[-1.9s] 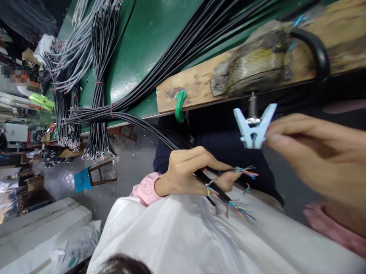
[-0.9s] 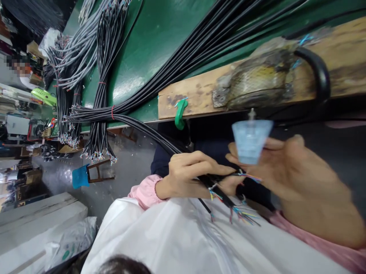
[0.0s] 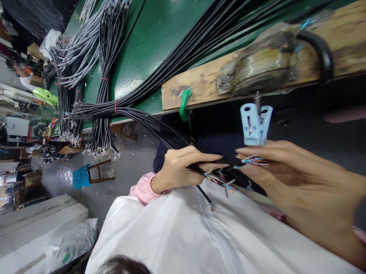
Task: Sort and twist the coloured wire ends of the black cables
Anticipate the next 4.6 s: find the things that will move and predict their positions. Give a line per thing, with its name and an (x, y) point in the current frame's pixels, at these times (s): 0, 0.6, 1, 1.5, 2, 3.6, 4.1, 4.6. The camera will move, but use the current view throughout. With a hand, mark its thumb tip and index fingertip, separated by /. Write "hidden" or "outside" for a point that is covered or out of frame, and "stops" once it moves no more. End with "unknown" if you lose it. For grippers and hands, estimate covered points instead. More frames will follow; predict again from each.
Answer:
bunch of black cables: (177, 139) (177, 141) (177, 141) (177, 141) (179, 143) (172, 137) (171, 130) (174, 132)
left hand: (214, 166)/(219, 157) (218, 170)/(226, 164) (214, 170)/(227, 165) (220, 169)/(231, 160) (222, 177)/(251, 172) (266, 189)/(212, 173) (301, 159)/(223, 161) (293, 163)/(227, 163)
right hand: (232, 159)/(232, 158) (260, 168)/(247, 168) (262, 169)/(245, 175) (251, 169)/(241, 173) (241, 168)/(241, 179) (281, 117)/(262, 135) (273, 92)/(235, 130) (287, 108)/(242, 145)

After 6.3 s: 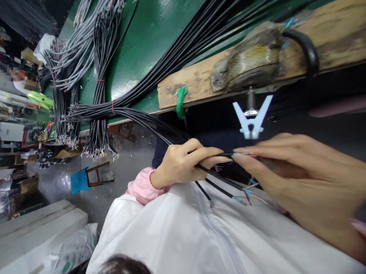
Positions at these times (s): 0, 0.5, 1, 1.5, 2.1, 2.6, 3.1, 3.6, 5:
left hand: (212, 156)/(216, 150) (210, 153)/(222, 147) (211, 152)/(219, 146) (226, 152)/(220, 148) (219, 148)/(210, 150) (216, 149)/(211, 149) (223, 148)/(209, 149) (226, 153)/(226, 148) (224, 144)/(216, 145)

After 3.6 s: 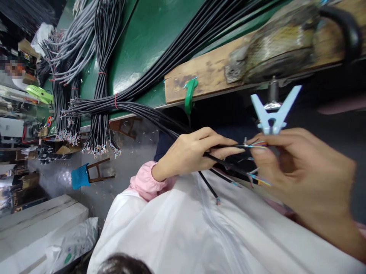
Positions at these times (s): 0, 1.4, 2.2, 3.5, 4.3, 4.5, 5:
light blue plastic clip: (273, 113) (273, 113) (273, 113) (282, 112) (276, 112) stops
bunch of black cables: (174, 130) (172, 129) (175, 130) (183, 136) (181, 137) (176, 134) (173, 127)
left hand: (237, 150)/(236, 145) (235, 141)/(224, 142) (232, 152)/(245, 143) (256, 152)/(281, 154) (257, 162)/(279, 158) (245, 162)/(254, 157) (249, 156)/(228, 148)
right hand: (249, 146)/(241, 148) (241, 140)/(246, 135) (234, 147)/(231, 151) (347, 66)/(250, 123) (335, 91)/(254, 119) (280, 131)/(276, 134) (241, 144)/(250, 150)

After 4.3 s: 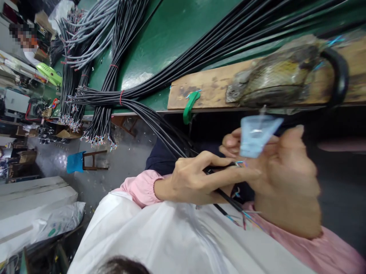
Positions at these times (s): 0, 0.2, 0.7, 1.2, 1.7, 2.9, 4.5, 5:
bunch of black cables: (173, 142) (170, 138) (167, 131) (168, 133) (171, 138) (171, 133) (171, 135) (175, 153)
left hand: (231, 175)/(250, 176) (221, 173)/(231, 171) (221, 168)/(211, 159) (225, 173)/(211, 166) (216, 167)/(224, 174) (247, 180)/(214, 167) (220, 178)/(216, 170) (193, 113)/(195, 113)
right hand: (297, 127)/(237, 138) (253, 152)/(253, 154) (220, 157)/(226, 164) (221, 158)/(218, 163) (216, 162)/(216, 171) (258, 111)/(235, 130) unknown

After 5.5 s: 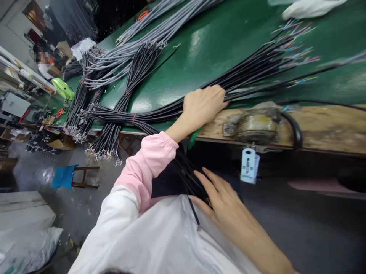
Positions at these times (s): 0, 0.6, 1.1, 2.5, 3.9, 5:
bunch of black cables: (186, 169) (171, 175) hidden hidden hidden hidden
thicker bunch of black cables: (214, 99) (194, 65) (164, 159) (178, 159) (182, 157) (181, 157)
left hand: (219, 101)/(214, 100) (216, 55)/(213, 52) (207, 205)/(216, 196) (232, 194)/(216, 171) (219, 195)/(211, 177) (221, 190)/(212, 169)
right hand: (188, 193)/(187, 176) (175, 189)/(168, 178) unknown

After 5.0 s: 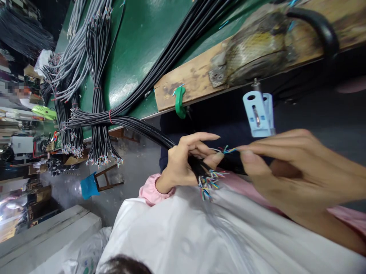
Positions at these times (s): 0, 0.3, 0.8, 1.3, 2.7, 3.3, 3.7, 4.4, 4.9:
left hand: (229, 162)/(214, 136) (231, 162)/(213, 135) (230, 157)/(214, 135) (235, 158)/(213, 134) (233, 164)/(236, 153) (279, 154)/(243, 152) (279, 147)/(253, 147) (229, 164)/(229, 156) (235, 160)/(237, 151)
right hand: (236, 147)/(235, 158) (233, 148)/(233, 157) (228, 148)/(228, 157) (228, 144)/(231, 148) (238, 150)/(229, 162) (256, 93)/(233, 117) (281, 80)/(232, 126) (236, 155)/(241, 163) (247, 156)/(250, 156)

